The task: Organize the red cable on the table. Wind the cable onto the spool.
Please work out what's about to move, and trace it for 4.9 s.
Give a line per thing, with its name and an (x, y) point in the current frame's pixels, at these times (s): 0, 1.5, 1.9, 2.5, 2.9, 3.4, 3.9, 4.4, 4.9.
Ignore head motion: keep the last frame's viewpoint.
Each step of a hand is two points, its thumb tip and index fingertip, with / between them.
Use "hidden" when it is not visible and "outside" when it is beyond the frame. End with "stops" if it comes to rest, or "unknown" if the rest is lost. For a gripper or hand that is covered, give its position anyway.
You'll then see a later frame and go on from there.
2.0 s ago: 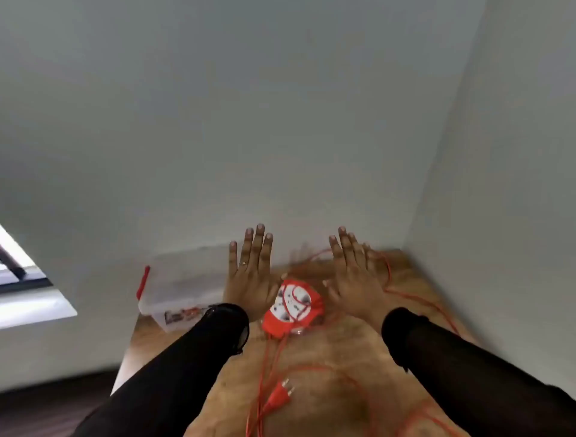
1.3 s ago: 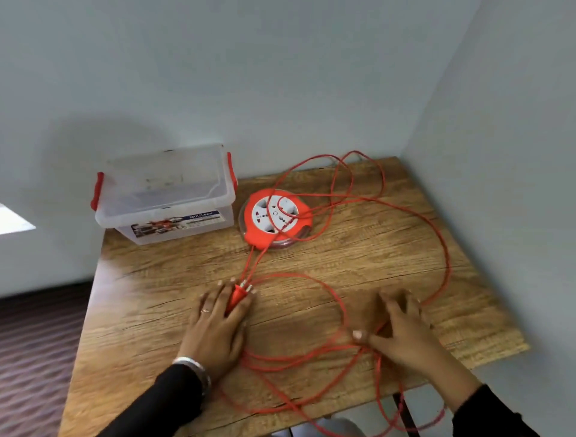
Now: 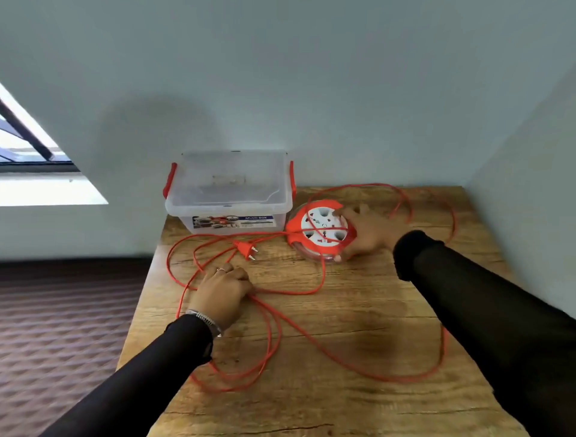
red and white extension cord spool: (321, 228) (388, 234) (546, 155) outside (445, 267) (384, 303) (390, 313) (404, 295) (397, 293)
red cable with plug: (261, 306) (289, 321) (328, 289) (360, 225) (330, 264) (333, 241) stops
left hand: (242, 294)/(255, 290) (389, 372)/(382, 323) (359, 358)/(362, 317) (419, 232)/(392, 191) (320, 294)/(331, 263) (386, 340)/(363, 317) (364, 338)/(353, 324) (390, 347)/(370, 304) (381, 333)/(363, 302)
right hand: (336, 262)/(334, 212) (400, 242)/(411, 231) (554, 176)/outside outside (452, 276)/(466, 248) (399, 312)/(417, 300) (383, 336)/(376, 289) (385, 292)/(395, 273) (400, 308)/(391, 299)

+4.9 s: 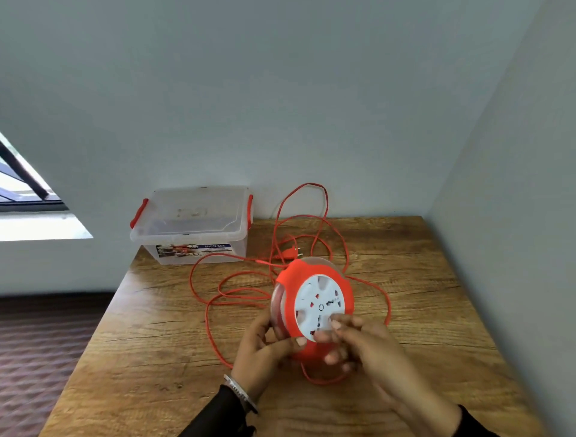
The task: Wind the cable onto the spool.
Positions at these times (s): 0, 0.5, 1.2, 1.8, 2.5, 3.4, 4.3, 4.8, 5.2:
red and white extension cord spool: (313, 308) (311, 315) (320, 289) (330, 290) (322, 309) (337, 281) (326, 293) (333, 287) (339, 277)
red cable with plug: (273, 266) (273, 261) (271, 266) (271, 272) (277, 263) (272, 301) (274, 325) (277, 328) (291, 329)
left hand: (306, 351)/(296, 322) (291, 340)/(283, 313) (301, 318)/(289, 300) (319, 323)/(305, 308) (304, 302)/(298, 296) (333, 316)/(314, 305) (304, 289)/(304, 285) (313, 296)/(309, 287) (324, 291)/(310, 284)
right hand: (330, 327)/(323, 319) (334, 333)/(296, 314) (314, 313)/(307, 271) (328, 289)/(322, 298) (331, 326)/(295, 296) (327, 282)/(344, 263) (339, 315)/(305, 281) (336, 307)/(317, 269) (323, 284)/(341, 251)

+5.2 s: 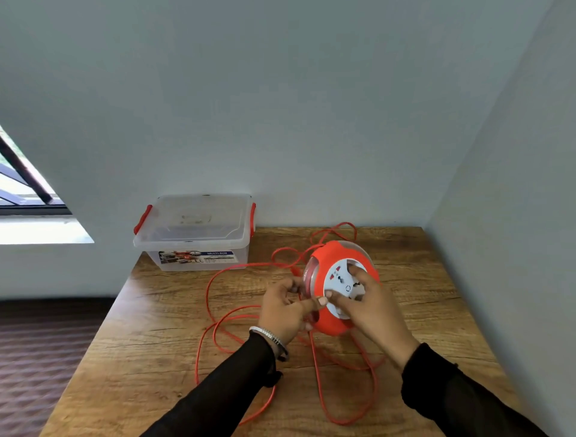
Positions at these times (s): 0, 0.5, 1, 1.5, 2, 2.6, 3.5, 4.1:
red and white extension cord spool: (341, 287) (338, 286) (374, 260) (398, 144) (403, 27) (399, 105) (355, 210) (352, 228)
red cable with plug: (292, 338) (304, 343) (310, 330) (316, 326) (312, 297) (320, 328) (311, 337) (314, 345)
left hand: (326, 300)/(312, 292) (327, 301)/(312, 293) (321, 268)/(308, 238) (291, 195)/(296, 193) (246, 183)/(245, 179) (329, 245)/(321, 232) (308, 238)/(296, 222) (338, 270)/(321, 258)
right hand: (325, 293)/(343, 261) (334, 279)/(347, 263) (361, 264)/(373, 232) (380, 168)/(394, 119) (405, 62)/(389, 8) (397, 135)/(387, 87) (355, 230)/(341, 195) (337, 249)/(350, 210)

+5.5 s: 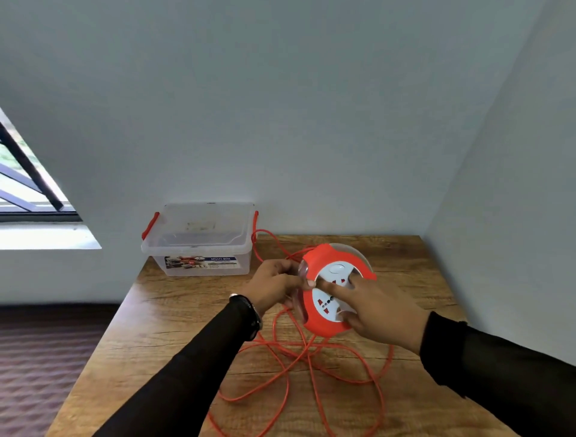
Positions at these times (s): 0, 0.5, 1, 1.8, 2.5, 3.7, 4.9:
red and white extension cord spool: (335, 289) (344, 288) (348, 276) (364, 287) (428, 351) (404, 336) (404, 336)
red cable with plug: (304, 350) (305, 348) (308, 347) (309, 348) (283, 310) (282, 304) (274, 305)
left hand: (313, 284)/(310, 279) (323, 297)/(313, 285) (338, 298)/(319, 289) (340, 304)/(335, 302) (277, 345)/(286, 336) (279, 348)/(275, 349) (333, 343)/(326, 346)
right hand: (335, 306)/(313, 271) (339, 313)/(328, 275) (341, 265)/(351, 266) (379, 288)/(388, 274) (443, 346)/(440, 332) (366, 324)/(357, 320) (340, 321)/(334, 318)

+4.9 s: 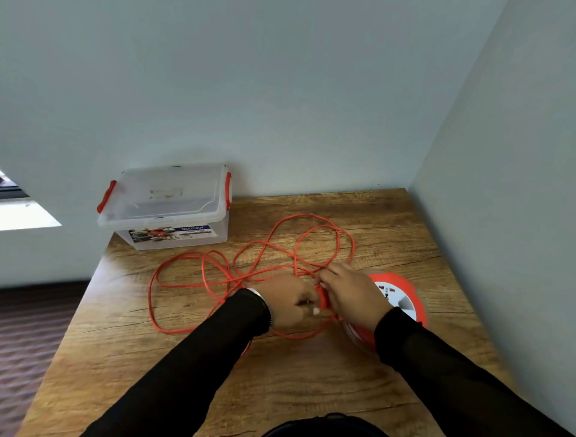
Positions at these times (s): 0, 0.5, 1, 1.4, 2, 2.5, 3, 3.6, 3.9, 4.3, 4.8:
red and white extension cord spool: (387, 309) (387, 309) (385, 329) (394, 336) (378, 324) (369, 306) (368, 301) (344, 297) (330, 285) (306, 269) (302, 266)
red cable with plug: (252, 275) (257, 279) (242, 282) (240, 287) (238, 286) (240, 281) (225, 268) (216, 274) (212, 272) (204, 274) (203, 273)
left hand: (318, 306)/(310, 310) (257, 254)/(253, 270) (325, 313)/(328, 276) (330, 266)/(322, 272) (272, 251)/(271, 240) (360, 373)/(348, 357) (298, 287)/(293, 268) (336, 317)/(325, 291) (325, 312)/(316, 277) (308, 302)/(289, 264) (307, 294)/(298, 261)
right hand: (324, 284)/(319, 281) (327, 277)/(326, 284) (345, 280)/(337, 281) (353, 309)/(348, 271) (349, 347)/(370, 270) (363, 330)/(353, 293) (383, 312)/(347, 287) (367, 310)/(338, 300) (345, 307)/(330, 274) (306, 271)/(328, 250) (324, 280)/(320, 274)

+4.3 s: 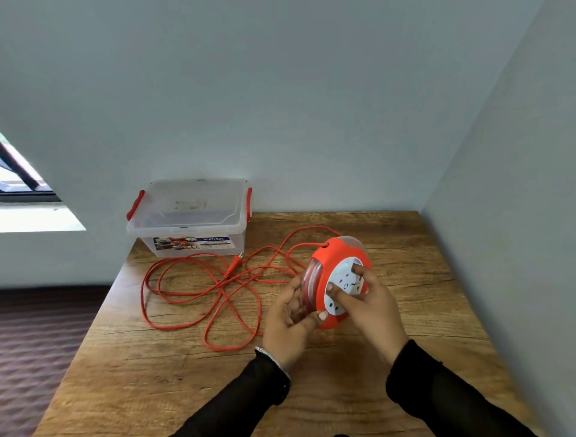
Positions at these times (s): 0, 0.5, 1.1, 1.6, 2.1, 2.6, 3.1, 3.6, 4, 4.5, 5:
red and white extension cord spool: (337, 281) (339, 277) (340, 292) (338, 272) (343, 250) (338, 257) (328, 270) (330, 274) (329, 253) (327, 260) (311, 260)
red cable with plug: (225, 284) (225, 283) (220, 284) (216, 285) (220, 284) (222, 283) (217, 282) (215, 285) (218, 286) (219, 287) (213, 291)
left hand: (325, 317)/(307, 278) (325, 309)/(316, 276) (317, 295)/(323, 273) (315, 284)/(318, 257) (330, 275)/(320, 243) (324, 285)/(316, 257) (309, 277)/(310, 253) (312, 283)/(313, 254) (313, 273)/(307, 245) (318, 285)/(306, 256) (291, 276)/(288, 254)
right hand: (324, 286)/(345, 267) (342, 295)/(339, 289) (347, 311)/(313, 288) (337, 308)/(314, 268) (330, 244)/(350, 224) (332, 253)/(324, 262) (355, 307)/(317, 274) (351, 305)/(321, 274) (317, 268)/(327, 230) (323, 250)/(327, 252) (329, 264)/(332, 262)

